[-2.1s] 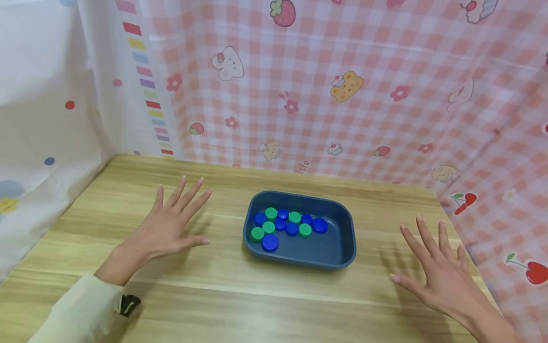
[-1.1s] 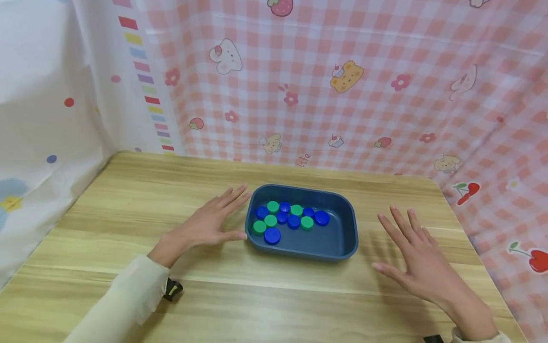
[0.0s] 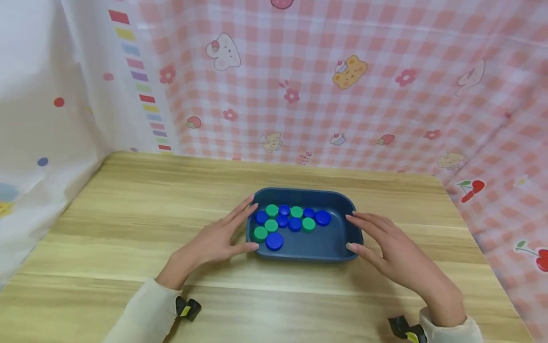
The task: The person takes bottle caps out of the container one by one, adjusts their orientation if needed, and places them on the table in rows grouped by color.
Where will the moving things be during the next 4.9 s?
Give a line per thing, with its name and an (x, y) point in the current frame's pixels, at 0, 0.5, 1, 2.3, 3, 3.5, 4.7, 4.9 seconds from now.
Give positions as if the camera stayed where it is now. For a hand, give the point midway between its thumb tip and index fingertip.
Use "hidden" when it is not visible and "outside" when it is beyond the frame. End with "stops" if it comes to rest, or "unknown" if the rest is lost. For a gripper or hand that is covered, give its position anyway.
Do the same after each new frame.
large blue bottle cap: (323, 218) (323, 218) (323, 218) (320, 219) (321, 219) (321, 219) (314, 218) (311, 222)
right hand: (344, 230) (323, 213) (319, 211) (314, 216) (316, 217) (317, 217) (303, 218) (300, 221)

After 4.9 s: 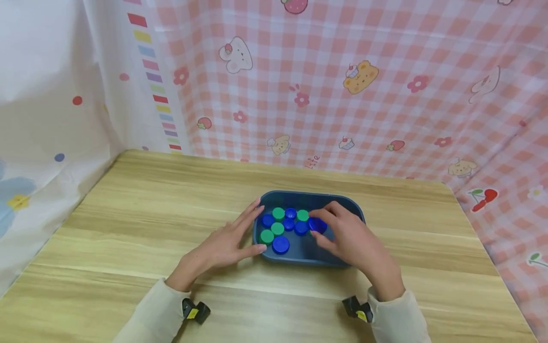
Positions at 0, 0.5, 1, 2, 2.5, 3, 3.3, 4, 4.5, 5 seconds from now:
large blue bottle cap: (318, 225) (304, 240) (294, 252) (266, 289) (261, 295) (259, 297) (260, 296) (260, 298) (263, 293) (263, 293)
right hand: (307, 224) (293, 239) (285, 250) (261, 286) (257, 290) (256, 292) (256, 292) (255, 293) (259, 273) (273, 251)

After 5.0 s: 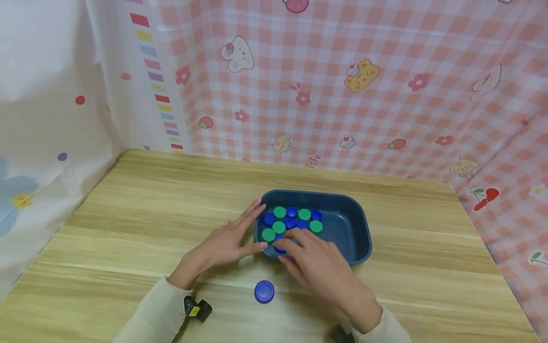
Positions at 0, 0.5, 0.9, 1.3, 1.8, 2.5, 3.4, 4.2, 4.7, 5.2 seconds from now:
green bottle cap: (316, 226) (316, 226) (316, 226) (316, 226) (316, 226) (316, 227) (319, 230) (318, 232) (301, 249) (275, 284)
right hand: (275, 249) (288, 236) (292, 233) (297, 229) (307, 226) (308, 227) (312, 230) (309, 232) (293, 249) (268, 284)

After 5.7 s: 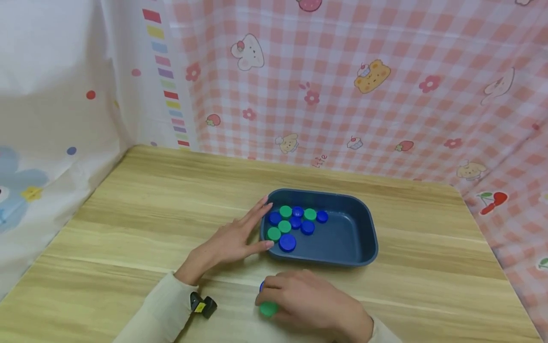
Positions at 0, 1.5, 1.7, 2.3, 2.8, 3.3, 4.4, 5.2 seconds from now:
green bottle cap: (268, 309) (263, 326) stops
right hand: (262, 303) (258, 325) (258, 327) (261, 314) (276, 279) (293, 258) (320, 215) (319, 213)

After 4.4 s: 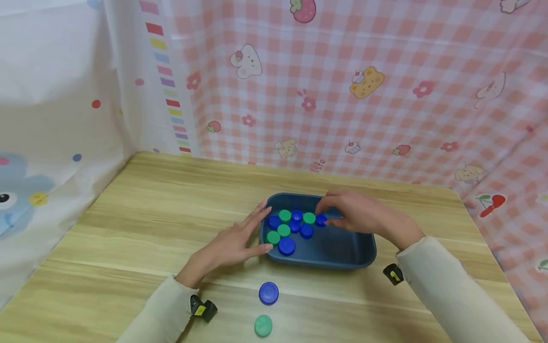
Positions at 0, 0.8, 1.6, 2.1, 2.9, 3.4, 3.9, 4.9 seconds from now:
small blue bottle cap: (321, 220) (321, 220) (321, 222) (320, 225) (320, 227) (316, 235) (312, 242) (285, 292)
right hand: (318, 217) (318, 216) (318, 222) (317, 225) (318, 226) (312, 235) (305, 243) (282, 289)

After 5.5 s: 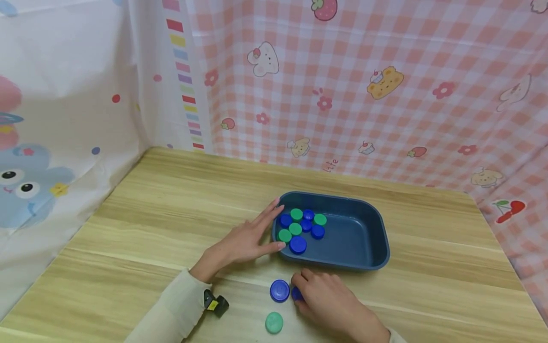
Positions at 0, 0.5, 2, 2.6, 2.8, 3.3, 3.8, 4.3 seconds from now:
right hand: (293, 289) (291, 290) (309, 251) (323, 226) (322, 223) (318, 216) (313, 219) (312, 220)

